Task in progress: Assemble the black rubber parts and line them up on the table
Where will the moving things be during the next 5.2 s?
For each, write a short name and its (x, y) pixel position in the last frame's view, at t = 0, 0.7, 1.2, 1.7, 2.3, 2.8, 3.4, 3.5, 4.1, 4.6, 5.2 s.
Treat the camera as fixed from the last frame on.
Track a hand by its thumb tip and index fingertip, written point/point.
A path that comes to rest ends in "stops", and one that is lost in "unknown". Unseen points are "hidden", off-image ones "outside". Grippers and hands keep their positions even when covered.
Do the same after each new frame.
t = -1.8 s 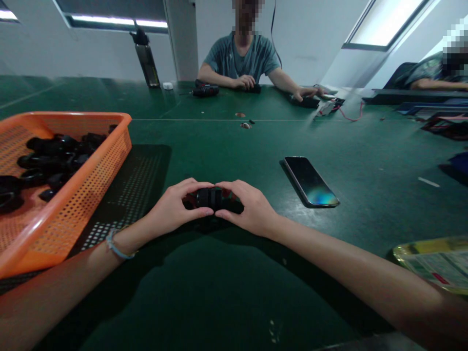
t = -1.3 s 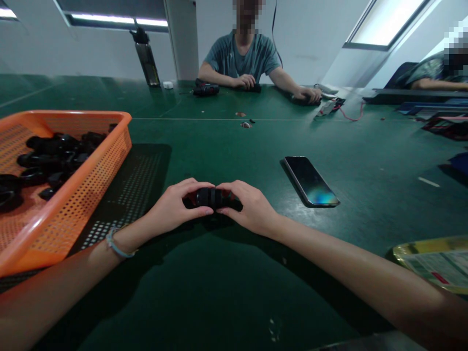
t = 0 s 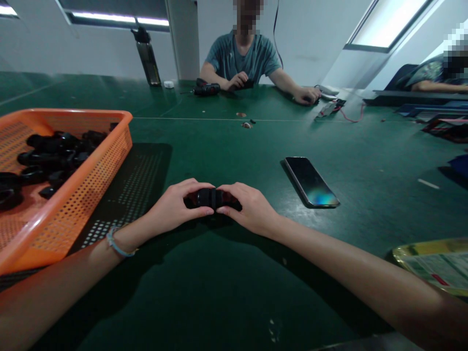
left hand: (213, 210)/(214, 192) (214, 210)/(215, 192) (214, 211)/(215, 192) (215, 212)/(215, 192) (216, 213)/(212, 197) (219, 215)/(213, 196) (216, 208)/(215, 196) (215, 208)/(216, 194) (220, 212)/(214, 195) (221, 220)/(212, 196) (221, 223)/(212, 200)
right hand: (217, 208)/(213, 194) (216, 207)/(216, 194) (215, 208)/(215, 195) (215, 207)/(217, 198) (216, 214)/(212, 195) (216, 212)/(211, 195) (214, 216)/(212, 195) (215, 214)/(213, 192) (216, 214)/(215, 194) (216, 215)/(214, 195) (216, 217)/(215, 205)

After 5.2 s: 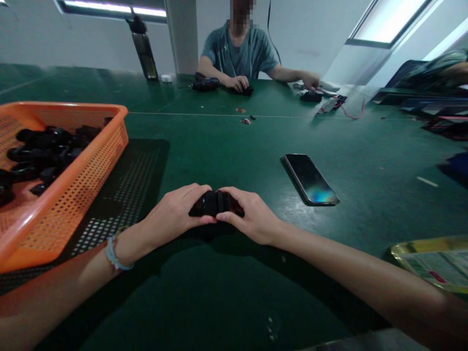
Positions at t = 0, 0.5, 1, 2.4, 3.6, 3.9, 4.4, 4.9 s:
left hand: (219, 221)/(211, 197) (215, 212)/(211, 195) (214, 213)/(212, 197) (220, 218)/(211, 198) (216, 217)/(213, 202) (218, 216)/(212, 202) (214, 214)/(212, 200) (214, 204)/(211, 202)
right hand: (214, 215)/(213, 203) (212, 212)/(212, 196) (215, 219)/(212, 194) (215, 213)/(213, 204) (213, 215)/(213, 200) (213, 213)/(214, 202) (213, 210)/(214, 202) (213, 212)/(210, 190)

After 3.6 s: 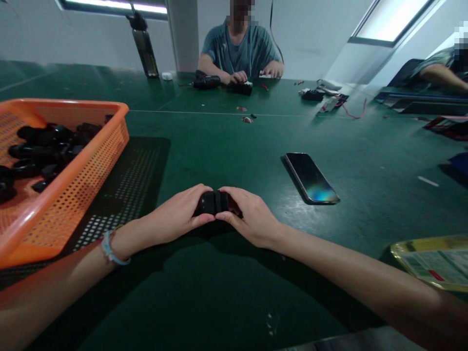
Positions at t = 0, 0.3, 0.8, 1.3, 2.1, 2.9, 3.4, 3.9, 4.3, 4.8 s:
left hand: (217, 215)/(213, 200) (218, 214)/(212, 200) (215, 212)/(213, 198) (215, 202)/(212, 200) (219, 208)/(213, 200) (221, 211)/(212, 200) (217, 205)/(213, 196) (216, 203)/(212, 201) (219, 211)/(211, 199) (222, 213)/(211, 198)
right hand: (214, 212)/(214, 198) (214, 211)/(214, 200) (214, 208)/(214, 200) (214, 210)/(211, 188) (215, 213)/(214, 197) (216, 211)/(215, 202) (214, 216)/(211, 189) (214, 213)/(213, 194) (215, 212)/(213, 195) (216, 211)/(214, 199)

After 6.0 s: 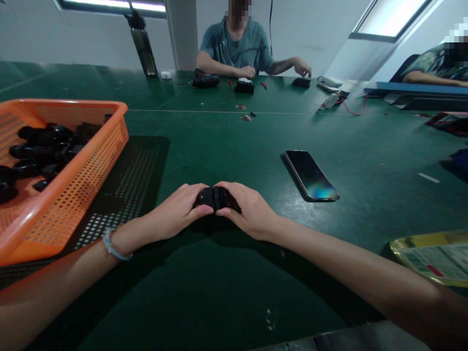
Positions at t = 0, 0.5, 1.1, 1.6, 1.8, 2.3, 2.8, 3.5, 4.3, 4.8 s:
left hand: (217, 201)/(211, 201) (220, 205)/(212, 196) (220, 206)/(212, 193) (215, 202)/(217, 196) (213, 200)/(218, 193) (217, 202)/(216, 192) (217, 207)/(215, 190) (218, 188)/(219, 186) (203, 175)/(210, 196) (206, 179)/(212, 188)
right hand: (215, 209)/(211, 193) (216, 204)/(213, 193) (216, 198)/(213, 196) (214, 207)/(212, 190) (216, 205)/(213, 189) (218, 204)/(214, 190) (218, 199)/(214, 194) (229, 177)/(222, 187) (223, 176)/(216, 186) (221, 177)/(210, 188)

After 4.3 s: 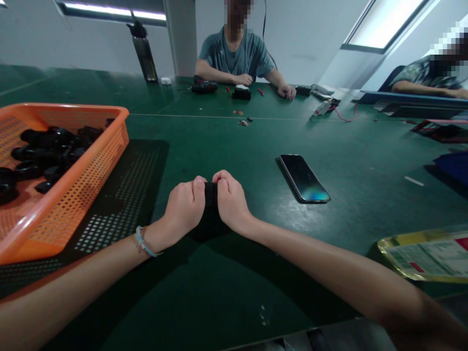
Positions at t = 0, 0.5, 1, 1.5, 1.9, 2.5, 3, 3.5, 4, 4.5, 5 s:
black rubber part assembly: (211, 194) (212, 194) (208, 191) (212, 198) (215, 200) (214, 197) (209, 198) (213, 198) (211, 192) (217, 175) (250, 150)
left hand: (201, 177)/(208, 198) (204, 182)/(209, 190) (201, 170)/(213, 190) (200, 182)/(210, 198) (206, 187)/(210, 197) (210, 187)/(211, 192) (199, 177)/(213, 198) (205, 185)/(207, 195) (205, 181)/(207, 189) (206, 175)/(201, 159) (210, 188)/(216, 172)
right hand: (220, 179)/(214, 188) (218, 179)/(208, 190) (218, 176)/(210, 179) (221, 185)/(216, 189) (223, 185)/(217, 193) (221, 181)/(214, 190) (217, 185)/(209, 189) (221, 184)/(214, 192) (219, 178)/(210, 187) (210, 184)/(211, 169) (242, 155)/(248, 146)

